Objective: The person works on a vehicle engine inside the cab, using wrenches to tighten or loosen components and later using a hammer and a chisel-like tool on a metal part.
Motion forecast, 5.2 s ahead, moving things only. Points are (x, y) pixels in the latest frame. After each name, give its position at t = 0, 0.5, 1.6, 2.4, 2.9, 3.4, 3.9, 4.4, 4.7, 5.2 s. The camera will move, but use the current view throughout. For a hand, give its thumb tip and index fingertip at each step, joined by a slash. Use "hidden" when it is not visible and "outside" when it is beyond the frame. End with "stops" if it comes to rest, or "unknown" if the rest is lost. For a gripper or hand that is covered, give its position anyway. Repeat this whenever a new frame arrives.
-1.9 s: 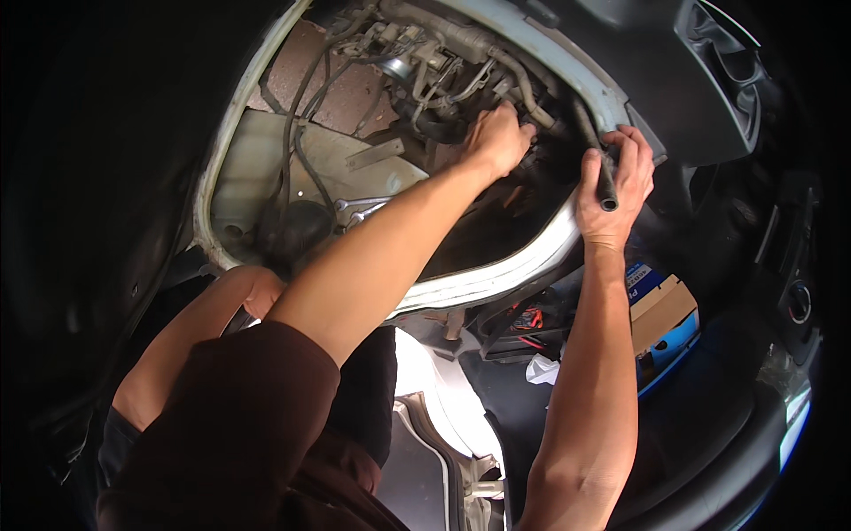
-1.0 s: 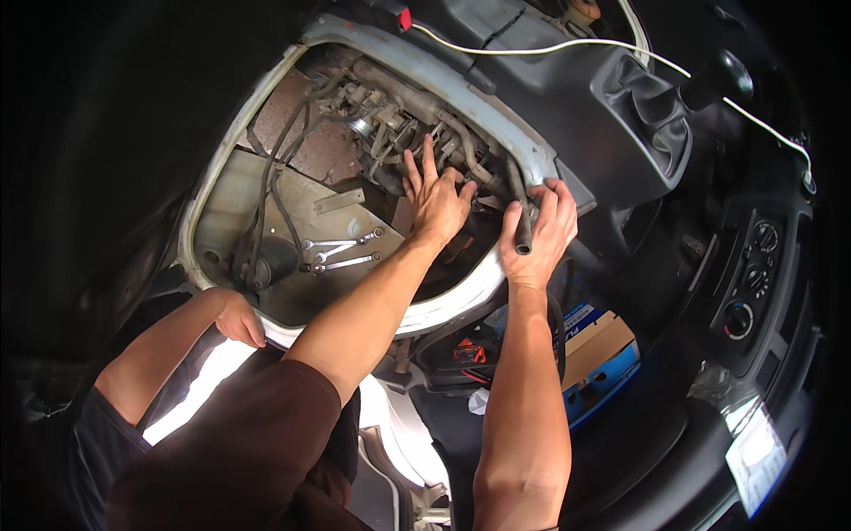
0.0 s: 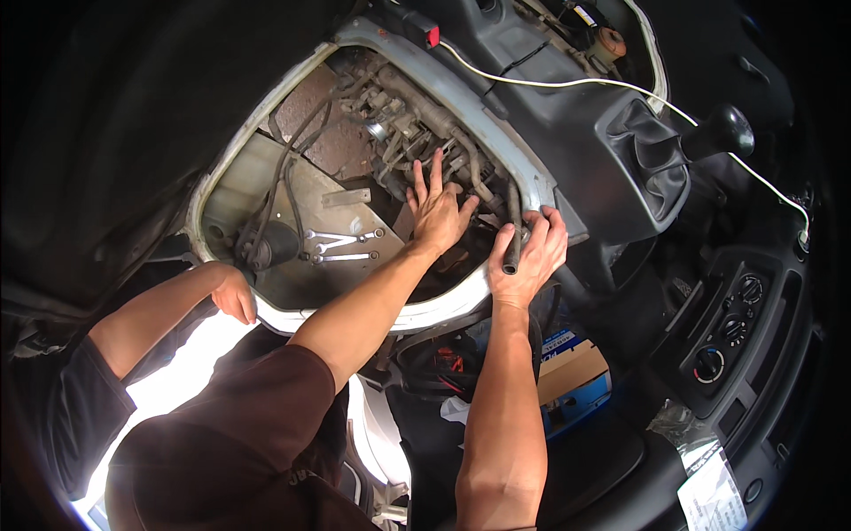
left hand: (470, 201)/(461, 199) (473, 201)/(462, 200) (473, 200)/(460, 199) (473, 199)/(461, 200) (473, 202)/(461, 197) (473, 198)/(461, 199) (473, 198)/(461, 200) (474, 201)/(460, 198) (476, 201)/(463, 205) (464, 197)/(459, 181)

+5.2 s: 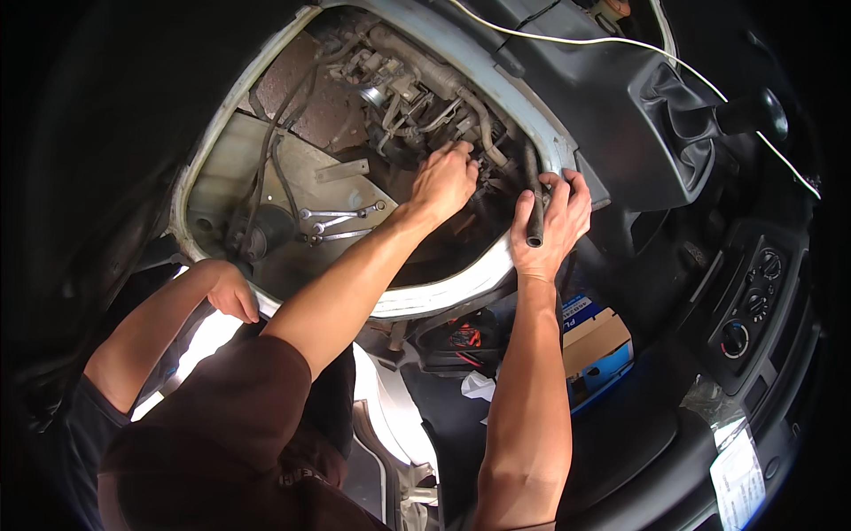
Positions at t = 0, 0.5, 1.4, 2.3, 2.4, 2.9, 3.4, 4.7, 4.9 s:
dark rubber hose: (535, 195) (534, 196) (535, 194) (529, 190) (481, 173) stops
left hand: (473, 162)/(465, 144) (481, 164)/(473, 164) (485, 167)/(473, 162) (254, 372)/(259, 345) (214, 365)/(213, 341) (184, 357)/(191, 346) (183, 333)/(191, 330) (195, 333)/(202, 328) (194, 335)/(202, 330)
right hand: (528, 195)/(546, 179) (527, 196)/(547, 179) (528, 193)/(546, 179) (520, 193)/(550, 169) (520, 207)/(559, 176) (364, 363)/(373, 359) (382, 373)/(383, 368) (378, 363)/(384, 358) (378, 365)/(384, 361)

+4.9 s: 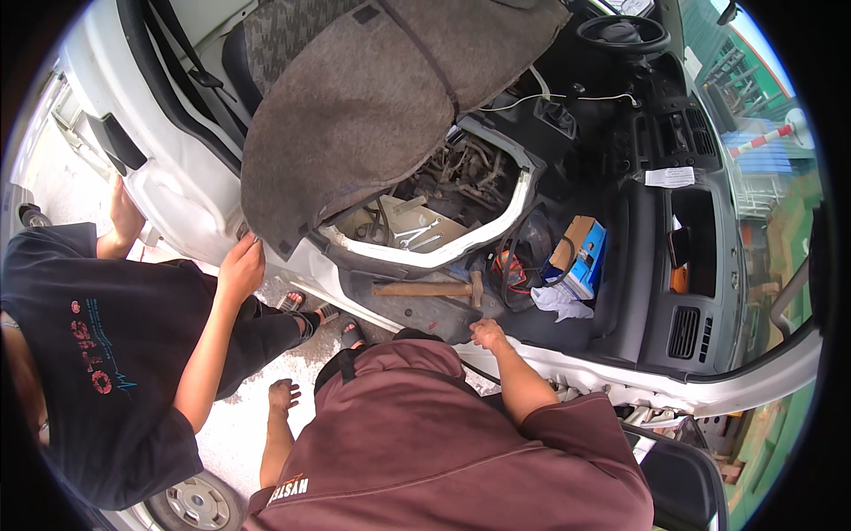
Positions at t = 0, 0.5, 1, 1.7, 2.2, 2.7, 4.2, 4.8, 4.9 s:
wooden-handled hammer: (429, 289) (429, 289) (429, 289) (429, 305) (438, 312) (421, 217) (415, 202) (399, 215) (406, 214)
left hand: (288, 381)/(291, 379) (307, 376)/(310, 383) (320, 380)/(326, 379) (335, 359)/(332, 357) (411, 358)/(391, 346) (414, 240)/(409, 247) (397, 218)/(387, 199) (395, 227)/(380, 229) (402, 226)/(389, 229)
right hand: (471, 325)/(471, 327) (467, 289)/(467, 292) (459, 302)/(457, 304) (432, 294)/(432, 301) (422, 316)/(416, 320) (465, 220)/(467, 220) (450, 232)/(453, 235) (452, 228)/(453, 233) (456, 217)/(456, 220)

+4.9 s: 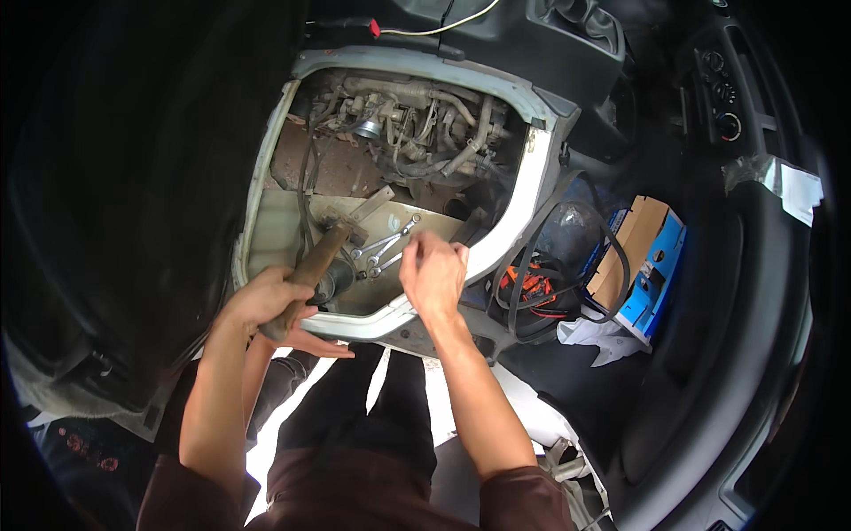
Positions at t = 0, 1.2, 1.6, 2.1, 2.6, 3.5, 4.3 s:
wooden-handled hammer: (312, 269) (448, 209) (485, 176) (396, 201) (389, 236) (416, 186) (435, 183)
left hand: (312, 287)/(309, 282) (455, 222)/(451, 227) (495, 185)/(492, 191) (398, 247)/(394, 250) (326, 264)/(354, 283) (405, 279)/(377, 233) (438, 271)/(412, 224)
right hand: (413, 238)/(415, 240) (533, 173)/(553, 162) (534, 171)/(555, 159) (536, 172)/(557, 160) (369, 228)/(388, 198) (411, 174)/(404, 190) (426, 176)/(422, 192)

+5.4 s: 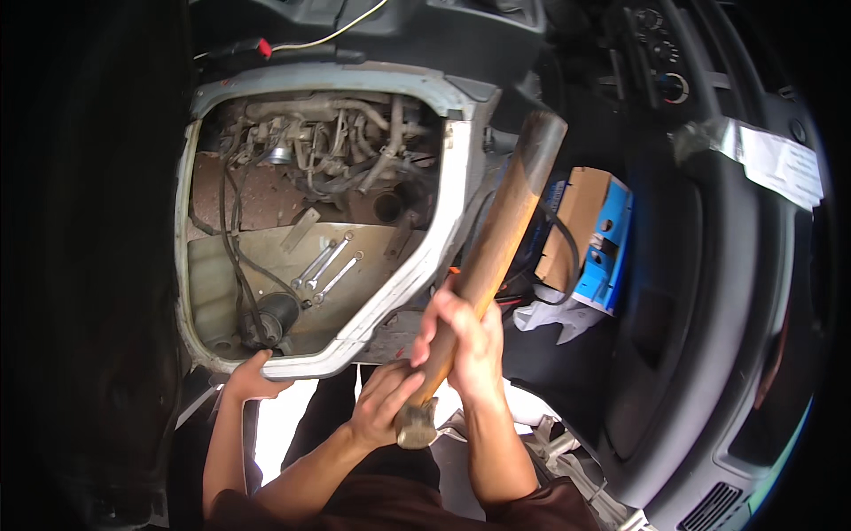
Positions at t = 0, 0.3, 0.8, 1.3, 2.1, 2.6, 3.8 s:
wooden-handled hammer: (476, 285) (566, 233) (531, 215) (493, 225) stops
silver combination wrench: (314, 264) (314, 264) (321, 253) (322, 254) (342, 182) hidden hidden
left hand: (435, 401)/(418, 371) (435, 381)/(438, 350) (311, 261)/(312, 257) (320, 259)/(320, 258) (338, 197)/(340, 185) (378, 144)/(372, 146) (379, 140)/(374, 138)
right hand: (439, 293)/(434, 300) (537, 235)/(540, 234) (503, 223)/(511, 209) (537, 290)/(539, 277) (445, 96)/(456, 89) (442, 98)/(453, 89) (437, 90)/(453, 85)

